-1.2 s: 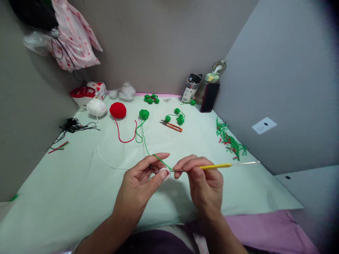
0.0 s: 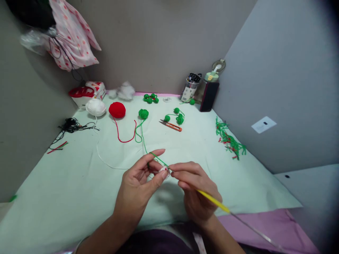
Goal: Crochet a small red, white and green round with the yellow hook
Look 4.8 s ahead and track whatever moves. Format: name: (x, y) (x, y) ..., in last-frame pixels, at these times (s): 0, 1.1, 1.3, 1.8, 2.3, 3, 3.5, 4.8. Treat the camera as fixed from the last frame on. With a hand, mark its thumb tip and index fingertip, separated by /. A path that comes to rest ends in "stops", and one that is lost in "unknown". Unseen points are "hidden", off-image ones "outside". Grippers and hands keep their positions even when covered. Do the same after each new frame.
yellow crochet hook: (213, 200) (216, 176) (219, 189) (219, 175) (217, 173) (211, 211) (211, 181) (201, 163)
small red, white and green crochet round: (166, 172) (165, 171) (165, 171) (167, 171) (167, 173) (166, 169) (168, 171) (182, 187)
left hand: (170, 168)/(164, 151) (168, 168)/(166, 153) (166, 169)/(167, 157) (168, 172)/(167, 154) (169, 172)/(167, 154) (170, 169)/(166, 152) (168, 173)/(169, 161) (168, 174)/(174, 156)
right hand: (178, 182)/(172, 176) (188, 170)/(178, 174) (185, 177)/(175, 175) (193, 169)/(183, 172) (191, 170)/(182, 174) (178, 184)/(171, 178) (181, 172)/(173, 173) (191, 172)/(184, 181)

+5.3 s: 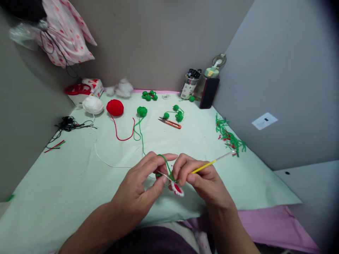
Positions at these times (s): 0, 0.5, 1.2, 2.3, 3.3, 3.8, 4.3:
yellow crochet hook: (206, 166) (209, 173) (208, 208) (197, 211) (198, 202) (190, 213) (215, 174)
small red, white and green crochet round: (177, 188) (179, 187) (172, 175) (168, 176) (168, 170) (167, 171) (163, 175)
left hand: (163, 174)/(179, 158) (169, 178)/(177, 155) (172, 171)/(170, 154) (175, 170)/(165, 148) (171, 167)/(165, 154) (171, 166)/(164, 147) (166, 168)/(166, 149)
right hand: (186, 177)/(178, 187) (183, 180)/(174, 191) (177, 177)/(172, 171) (177, 176)/(167, 169) (177, 174)/(168, 169) (171, 180)/(162, 173) (189, 170)/(180, 171)

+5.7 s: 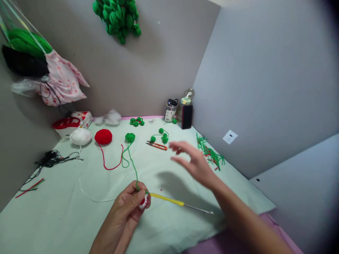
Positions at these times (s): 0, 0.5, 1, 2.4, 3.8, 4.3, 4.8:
yellow crochet hook: (171, 200) (173, 203) (169, 201) (161, 230) (174, 181) (180, 182) (184, 220)
small red, white and green crochet round: (144, 201) (146, 200) (142, 199) (143, 191) (146, 197) (145, 201) (146, 196)
left hand: (148, 187)/(145, 191) (150, 186)/(146, 191) (148, 185)/(144, 189) (144, 185)/(140, 168) (147, 193)/(143, 175) stops

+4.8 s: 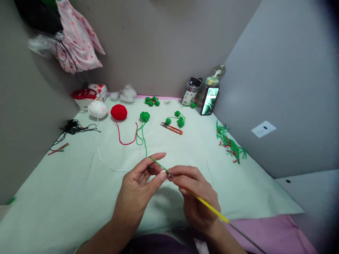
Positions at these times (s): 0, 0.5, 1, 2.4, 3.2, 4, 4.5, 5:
yellow crochet hook: (213, 210) (208, 165) (218, 180) (195, 230) (193, 210) (205, 171) (204, 176) (204, 161)
small red, white and green crochet round: (166, 175) (175, 178) (170, 180) (172, 181) (165, 178) (165, 181) (171, 180) (169, 181)
left hand: (169, 169)/(165, 154) (174, 174)/(173, 154) (165, 170)/(171, 163) (174, 175)/(173, 156) (170, 172)/(166, 152) (171, 175)/(170, 155) (177, 178)/(173, 159) (171, 172)/(171, 160)
right hand: (178, 185)/(167, 181) (191, 164)/(183, 169) (189, 176)/(177, 182) (176, 191)/(167, 186) (171, 182)/(163, 175) (185, 169)/(178, 171) (182, 171)/(176, 173) (193, 163)/(184, 169)

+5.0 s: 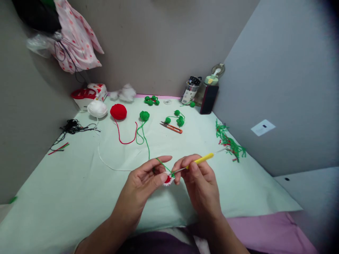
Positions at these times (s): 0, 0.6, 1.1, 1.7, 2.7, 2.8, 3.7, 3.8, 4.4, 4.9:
yellow crochet hook: (203, 159) (204, 222) (215, 171) (222, 179) (195, 230) (213, 213) (204, 195) (215, 175) (207, 164) (221, 182)
small red, white and green crochet round: (168, 179) (170, 177) (182, 180) (176, 186) (173, 183) (169, 182) (169, 182) (164, 176) (172, 179) (169, 180)
left hand: (170, 170)/(170, 158) (172, 174)/(170, 163) (173, 170)/(182, 156) (168, 169)/(176, 162) (175, 176)/(176, 159) (172, 174)/(174, 160) (174, 171)/(175, 157) (170, 169)/(172, 157) (175, 174)/(172, 158) (171, 173)/(170, 159)
right hand: (192, 161)/(183, 167) (175, 189)/(170, 182) (198, 171)/(188, 174) (195, 178)/(184, 183) (174, 189)/(165, 187) (180, 191)/(171, 183) (178, 179)/(170, 173) (188, 170)/(181, 169) (190, 165)/(182, 168) (193, 178)/(183, 176)

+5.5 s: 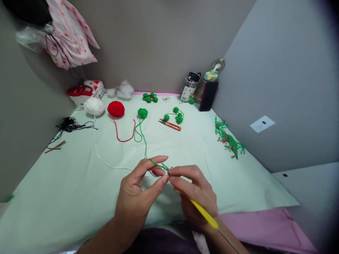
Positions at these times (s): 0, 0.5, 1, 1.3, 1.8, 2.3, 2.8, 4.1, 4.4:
yellow crochet hook: (206, 214) (213, 178) (217, 182) (215, 218) (196, 229) (203, 211) (206, 178) (214, 175) (216, 212)
small red, white and green crochet round: (167, 175) (170, 183) (173, 186) (168, 180) (166, 178) (165, 181) (165, 177) (163, 179) (163, 176)
left hand: (169, 172)/(166, 160) (165, 163)/(170, 148) (169, 171)/(177, 158) (162, 172)/(169, 155) (168, 173)/(168, 157) (168, 169)/(169, 152) (169, 170)/(165, 151) (163, 171)/(163, 156) (162, 171)/(160, 155)
right hand: (176, 185)/(167, 181) (187, 179)/(175, 179) (188, 183)/(176, 185) (179, 188)/(167, 185) (175, 186)/(163, 188) (177, 185)/(165, 179) (175, 174)/(167, 171) (188, 173)/(177, 173) (185, 192)/(170, 186)

